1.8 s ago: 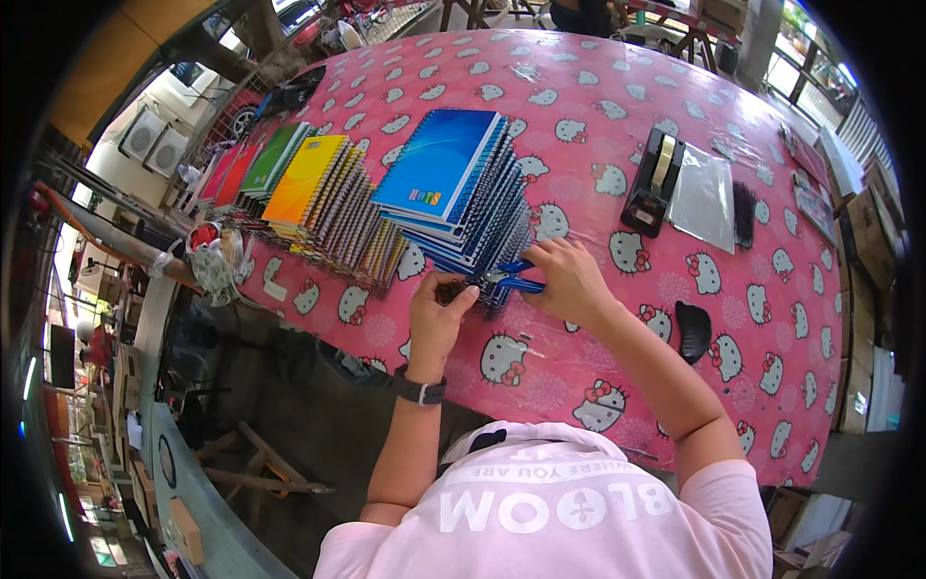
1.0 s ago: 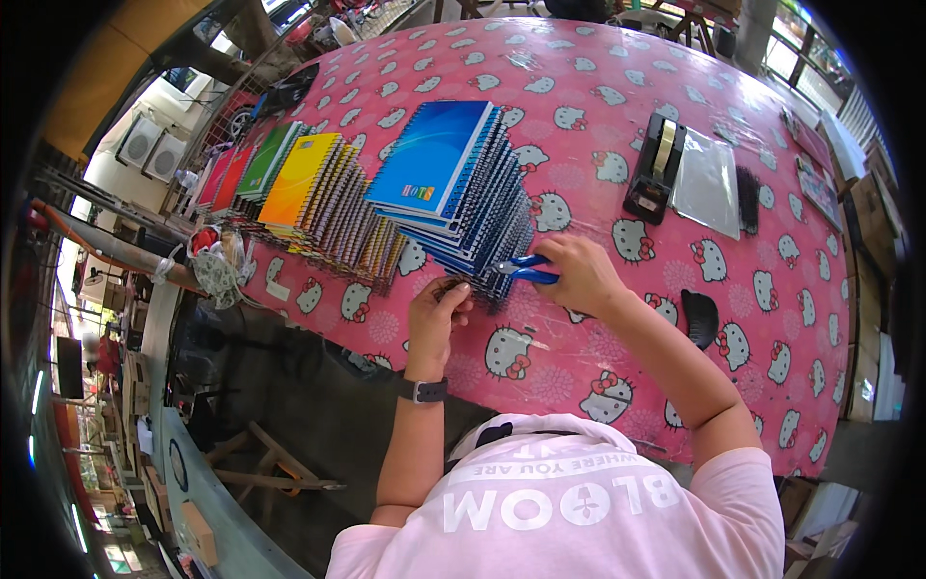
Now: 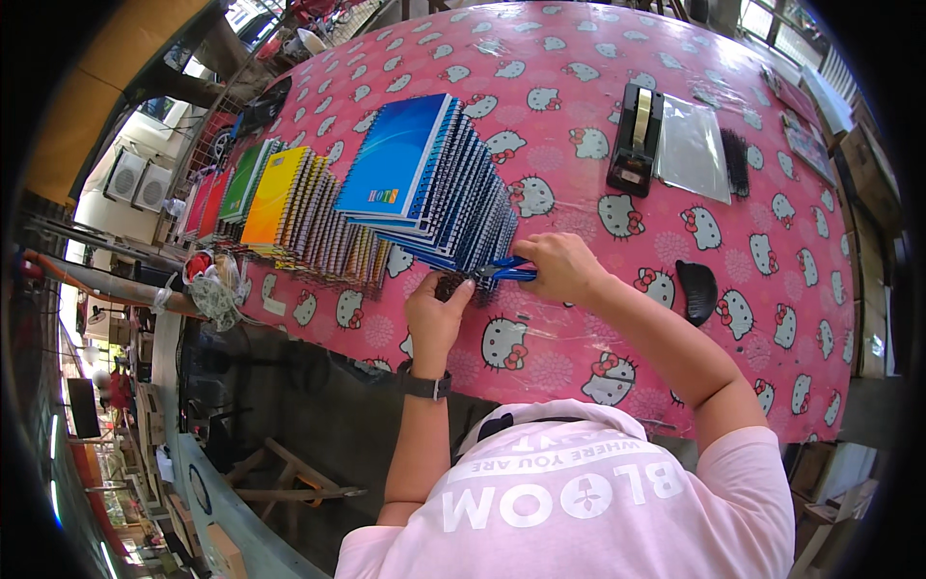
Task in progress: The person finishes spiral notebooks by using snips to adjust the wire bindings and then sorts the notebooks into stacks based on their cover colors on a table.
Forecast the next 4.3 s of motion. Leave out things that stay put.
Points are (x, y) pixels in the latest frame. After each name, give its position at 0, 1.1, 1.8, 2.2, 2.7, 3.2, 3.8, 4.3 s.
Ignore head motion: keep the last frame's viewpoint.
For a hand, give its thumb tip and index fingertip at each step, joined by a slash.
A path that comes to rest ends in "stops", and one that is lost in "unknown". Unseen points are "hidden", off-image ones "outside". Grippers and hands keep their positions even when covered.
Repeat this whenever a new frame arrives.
blue-handled wire snips: (508, 269) (507, 273) (515, 276) (511, 280) (512, 279) (522, 278) (521, 280) (516, 286)
bunch of black wire clippings: (447, 287) (448, 290) (453, 290) (457, 293) (460, 293) (468, 295) stops
left hand: (465, 283)/(456, 281) (471, 287)/(464, 289) (473, 290)/(461, 286) (476, 293)/(465, 290) (481, 293)/(472, 291) (489, 294)/(478, 291) (486, 300)/(472, 292) (483, 299)/(474, 294)
right hand: (525, 286)/(523, 260) (524, 285)/(523, 260) (530, 291)/(530, 268) (525, 290)/(522, 264) (529, 290)/(528, 265) (535, 286)/(533, 263) (534, 293)/(533, 266) (534, 303)/(532, 278)

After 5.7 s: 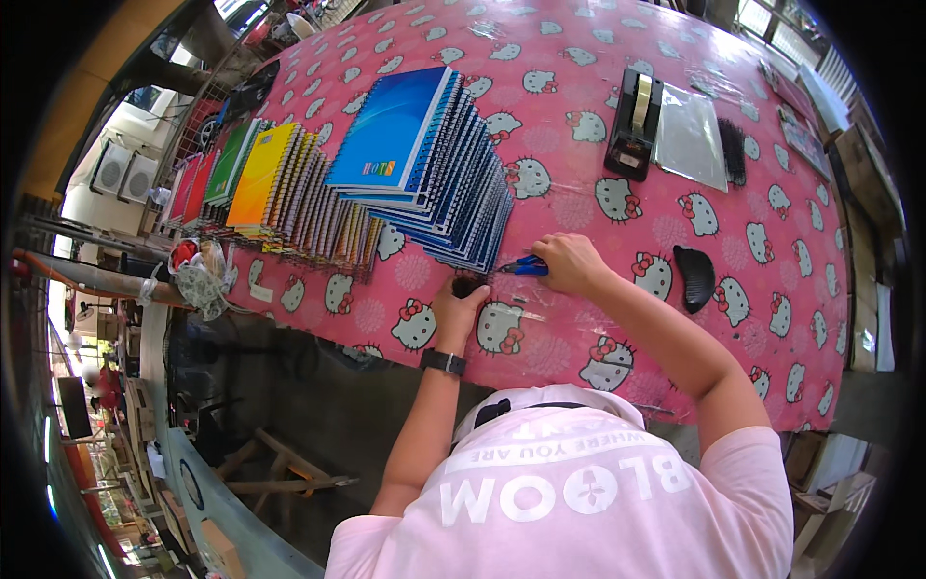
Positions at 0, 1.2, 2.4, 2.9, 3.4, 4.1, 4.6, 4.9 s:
blue-handled wire snips: (525, 266) (527, 269) (524, 270) (625, 280) (614, 243) (623, 228) (521, 193) (524, 204)
bunch of black wire clippings: (466, 285) (472, 284) (471, 283) (400, 324) (327, 367) hidden hidden hidden
left hand: (483, 286)/(472, 282) (485, 284)/(473, 275) (486, 283)/(478, 275) (556, 342)/(555, 333) (306, 358)/(312, 349) (298, 353)/(307, 336) (441, 270)/(452, 257) (437, 264)/(451, 249)
right hand: (544, 280)/(539, 256) (544, 281)/(544, 255) (537, 284)/(542, 264) (617, 295)/(629, 275) (606, 265)/(605, 247) (616, 232)/(614, 228) (510, 182)/(510, 186) (512, 181)/(512, 199)

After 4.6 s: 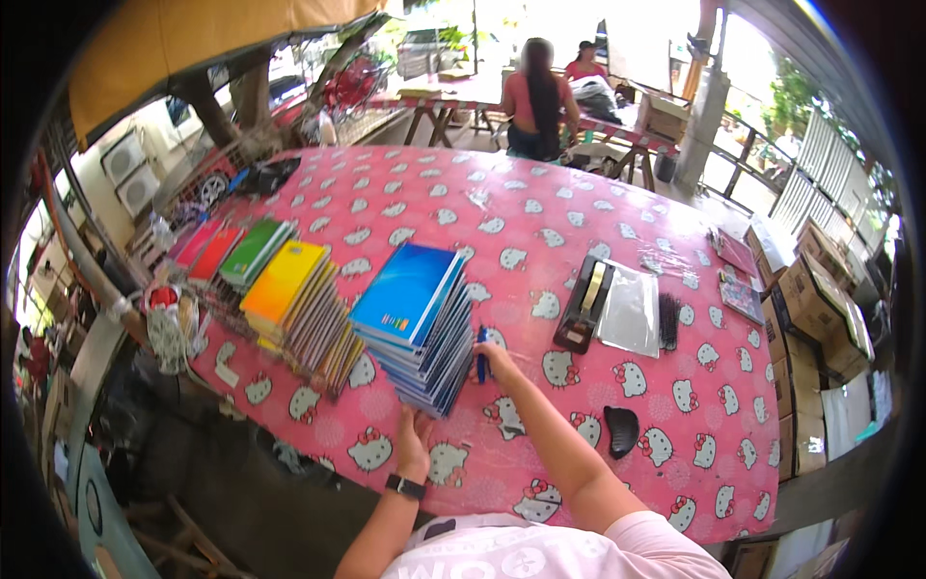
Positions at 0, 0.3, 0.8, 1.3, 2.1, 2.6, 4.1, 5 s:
blue-handled wire snips: (482, 355) (483, 365) (522, 389) (433, 389) (433, 372) (424, 378) (424, 386) (410, 390)
left hand: (403, 407)/(412, 399) (400, 402)/(412, 392) (318, 362)/(305, 342) (445, 317)/(432, 243) (435, 331)/(436, 250) (424, 329)/(434, 249) (414, 333)/(431, 251) (414, 331)/(429, 251)
right hand: (475, 344)/(473, 348) (476, 344)/(473, 359) (527, 370)/(510, 376) (437, 413)/(438, 371) (426, 389)/(431, 354) (423, 387)/(418, 365) (420, 403)/(424, 366) (413, 407)/(420, 370)

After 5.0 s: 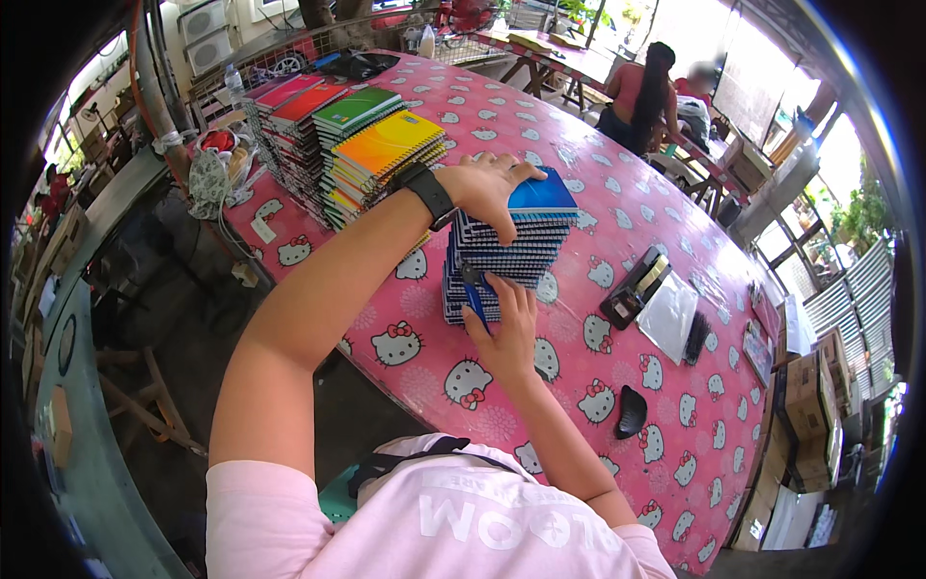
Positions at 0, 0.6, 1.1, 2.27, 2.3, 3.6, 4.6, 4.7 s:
blue-handled wire snips: (475, 292) (476, 311) (460, 384) (485, 287) (485, 287) (480, 300) (483, 308) (475, 307)
right hand: (470, 310)/(492, 276) (476, 328)/(476, 321) (470, 401)/(474, 359) (490, 312)/(503, 271) (490, 311)/(502, 270) (482, 319)/(496, 283) (475, 327)/(490, 292) (473, 328)/(492, 291)

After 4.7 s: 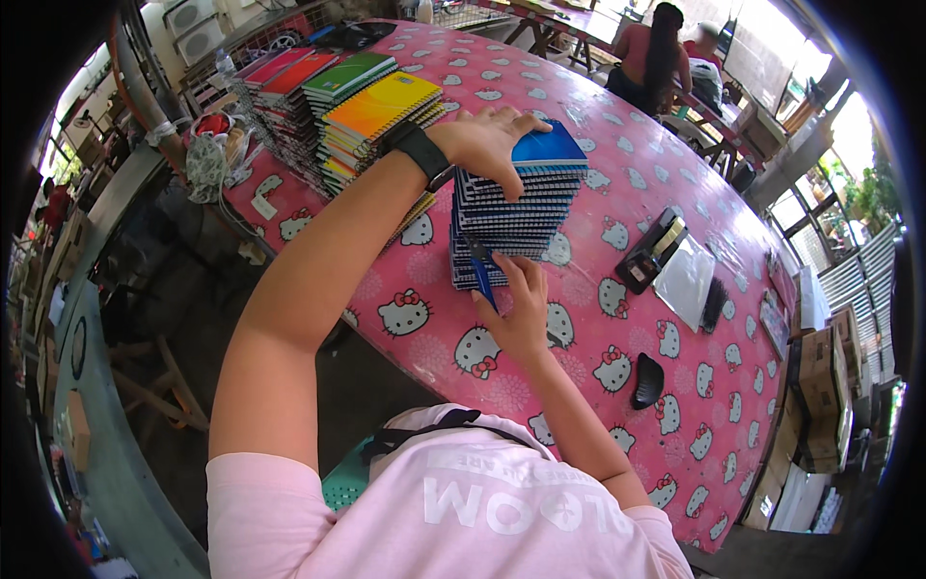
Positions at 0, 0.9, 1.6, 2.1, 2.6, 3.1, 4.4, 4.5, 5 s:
blue-handled wire snips: (483, 271) (481, 280) (477, 275) (472, 281) (473, 280) (477, 283) (483, 340) stops
right hand: (482, 293)/(500, 254) (479, 291)/(492, 258) (478, 294)/(494, 262) (473, 297)/(490, 266) (474, 297)/(490, 264) (475, 300)/(494, 268) (504, 340)/(473, 339) stops

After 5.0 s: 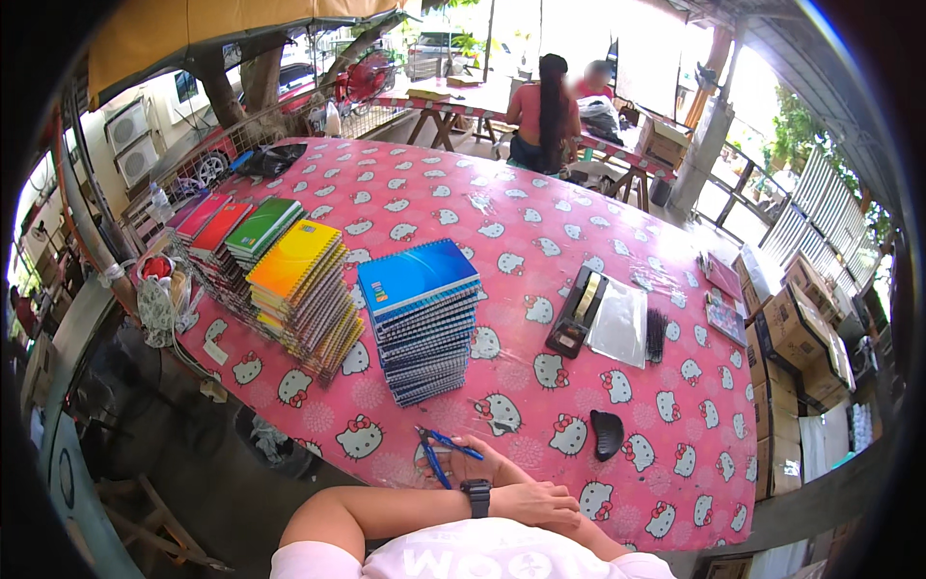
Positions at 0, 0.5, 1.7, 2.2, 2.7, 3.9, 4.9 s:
blue-handled wire snips: (440, 449) (439, 449) (446, 443) (430, 435) (426, 410) stops
left hand: (545, 534)/(578, 516) (540, 529)/(561, 514) outside (455, 220)/(429, 197) (461, 232)/(425, 207) (462, 233)/(440, 220) (459, 232)/(440, 221)
right hand: (453, 440)/(424, 450) (455, 440)/(426, 447) (461, 429)/(431, 433) (430, 455)/(428, 426) (428, 428)/(430, 392) (420, 424)/(421, 394) (418, 426)/(421, 405)

